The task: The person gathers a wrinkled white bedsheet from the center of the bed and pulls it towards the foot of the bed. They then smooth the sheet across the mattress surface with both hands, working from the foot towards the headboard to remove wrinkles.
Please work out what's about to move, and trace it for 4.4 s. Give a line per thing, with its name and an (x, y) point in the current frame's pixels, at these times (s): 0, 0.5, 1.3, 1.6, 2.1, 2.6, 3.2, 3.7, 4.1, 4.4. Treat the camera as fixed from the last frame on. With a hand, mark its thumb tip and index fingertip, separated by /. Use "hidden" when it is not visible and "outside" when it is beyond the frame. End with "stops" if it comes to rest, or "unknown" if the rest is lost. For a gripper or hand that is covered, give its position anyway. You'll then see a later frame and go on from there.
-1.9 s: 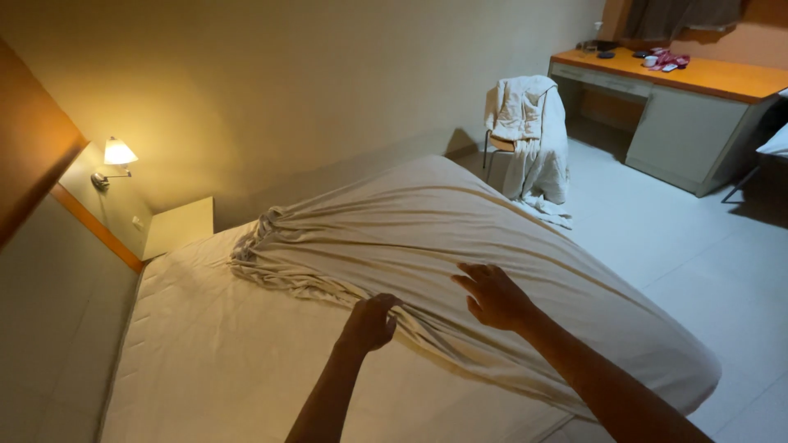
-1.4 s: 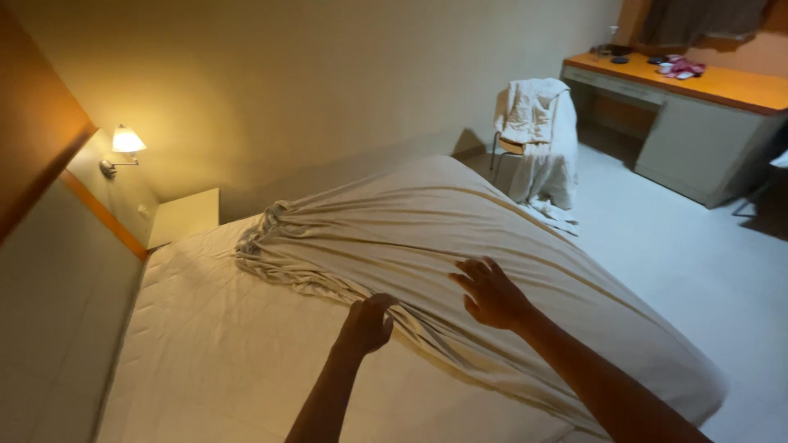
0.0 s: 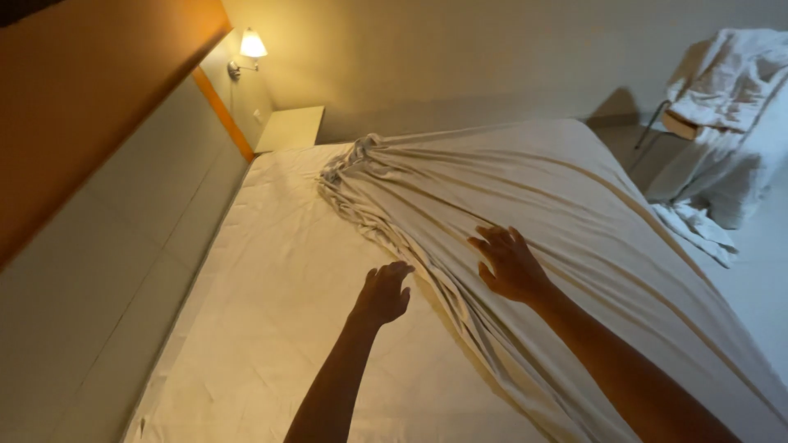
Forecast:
wrinkled white bedsheet: (548, 234) (548, 234) (548, 234) (548, 234) (548, 234) (548, 234) (460, 197) (455, 206) stops
left hand: (407, 290)/(411, 265) (400, 286)/(403, 263) (405, 236)/(403, 211) (408, 229)/(399, 200) (405, 242)/(399, 219) (411, 236)/(407, 217) (418, 231)/(411, 210) (412, 250)/(407, 229) stops
right hand: (482, 264)/(472, 237) (471, 253)/(462, 227) (454, 233)/(451, 209) (440, 223)/(439, 201) (430, 230)/(432, 211) (418, 230)/(420, 214) (420, 237)/(428, 221) (412, 253)/(424, 236) stops

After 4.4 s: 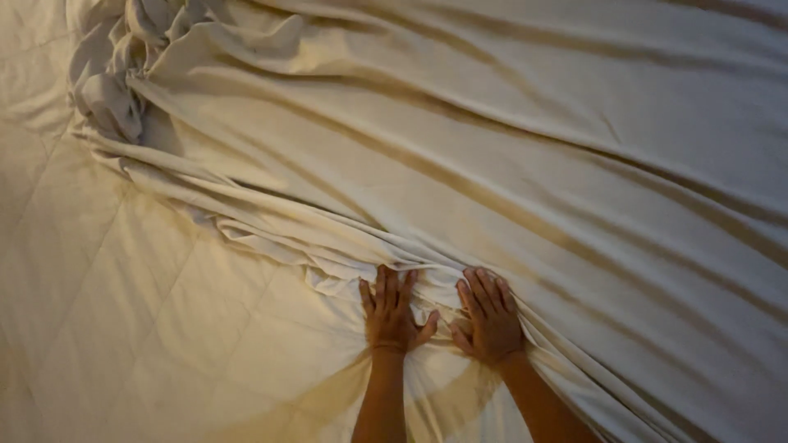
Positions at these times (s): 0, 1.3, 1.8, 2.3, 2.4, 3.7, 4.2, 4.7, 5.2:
wrinkled white bedsheet: (511, 172) (504, 151) (518, 122) (532, 94) (537, 87) (534, 149) (558, 155) (540, 137) (527, 139)
left hand: (437, 315)/(410, 270) (438, 301)/(411, 258) (439, 200)/(418, 169) (425, 166)/(421, 153) (427, 170)/(423, 161) (423, 239)/(412, 218) (451, 227)/(404, 191) (423, 217)/(405, 183) (425, 221)/(409, 193)
right hand: (453, 330)/(462, 282) (456, 314)/(465, 268) (459, 221)/(467, 172) (466, 188)/(458, 155) (467, 191)/(456, 159) (454, 254)/(457, 217) (465, 248)/(500, 206) (461, 240)/(478, 209) (462, 246)/(476, 214)

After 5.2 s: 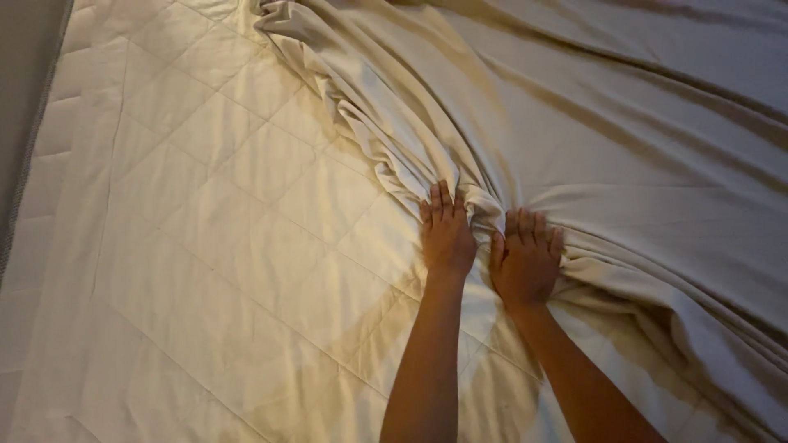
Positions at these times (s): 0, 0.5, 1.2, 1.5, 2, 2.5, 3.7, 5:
wrinkled white bedsheet: (566, 148) (554, 152) (524, 149) (516, 146) (511, 158) (514, 165) (527, 168) (546, 199)
left hand: (467, 212)/(457, 186) (457, 222)/(448, 193) (442, 200)/(428, 176) (431, 192)/(392, 160) (423, 206)/(405, 178) (421, 218)/(406, 190) (471, 244)/(460, 218) (469, 292)/(468, 264)
right hand: (498, 233)/(514, 208) (489, 234)/(504, 212) (455, 217)/(468, 188) (440, 220)/(470, 183) (445, 222)/(460, 205) (445, 235)/(458, 219) (489, 258)/(491, 229) (501, 328)/(505, 278)

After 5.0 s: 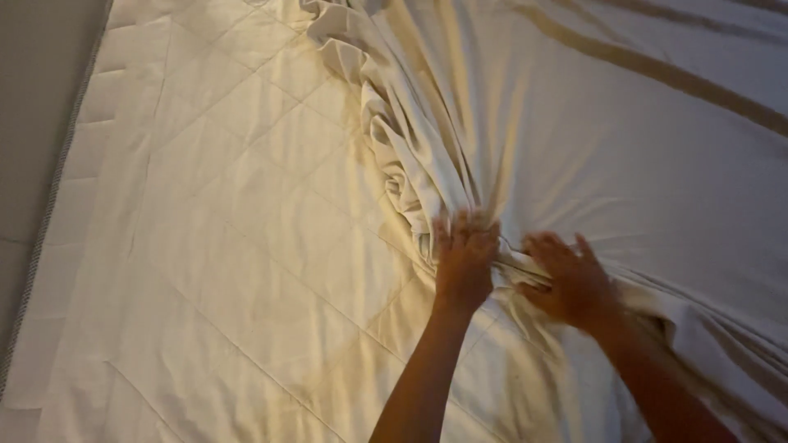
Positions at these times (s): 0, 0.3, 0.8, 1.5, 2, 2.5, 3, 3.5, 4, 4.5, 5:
wrinkled white bedsheet: (573, 166) (567, 167) (565, 187) (565, 203) (557, 188) (557, 199) (564, 216) (568, 222) (566, 210) (563, 206) (557, 222)
left hand: (494, 253)/(494, 227) (515, 277)/(516, 244) (504, 279)/(505, 266) (509, 311)/(498, 287) (482, 268)/(476, 235) (474, 282)/(477, 266) (465, 316)/(474, 298) (461, 331)/(471, 307) (497, 305)/(478, 265) (467, 289)/(471, 261) (462, 312)/(464, 287)
right hand: (522, 288)/(528, 241) (543, 286)/(541, 240) (534, 296)/(530, 261) (535, 315)/(530, 278) (511, 281)/(506, 248) (510, 298)/(500, 271) (506, 326)/(496, 298) (503, 335)/(493, 307) (518, 287)/(517, 247) (513, 282)/(506, 257) (500, 318)/(494, 295)

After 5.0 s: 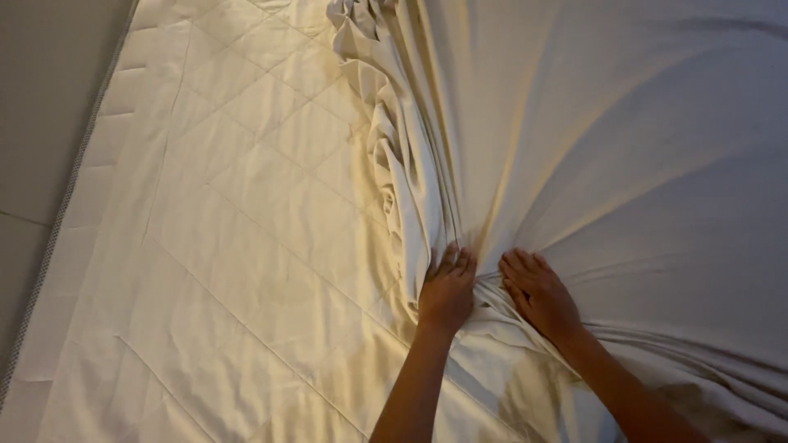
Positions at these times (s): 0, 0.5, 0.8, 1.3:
wrinkled white bedsheet: (566, 191) (573, 193) (578, 193) (589, 189)
left hand: (469, 278)/(472, 254) (469, 295)/(472, 266) (473, 294)/(474, 269) (533, 300)/(528, 258)
right hand: (506, 284)/(501, 262) (505, 297)/(499, 275) (505, 308)/(497, 284) (566, 273)/(584, 235)

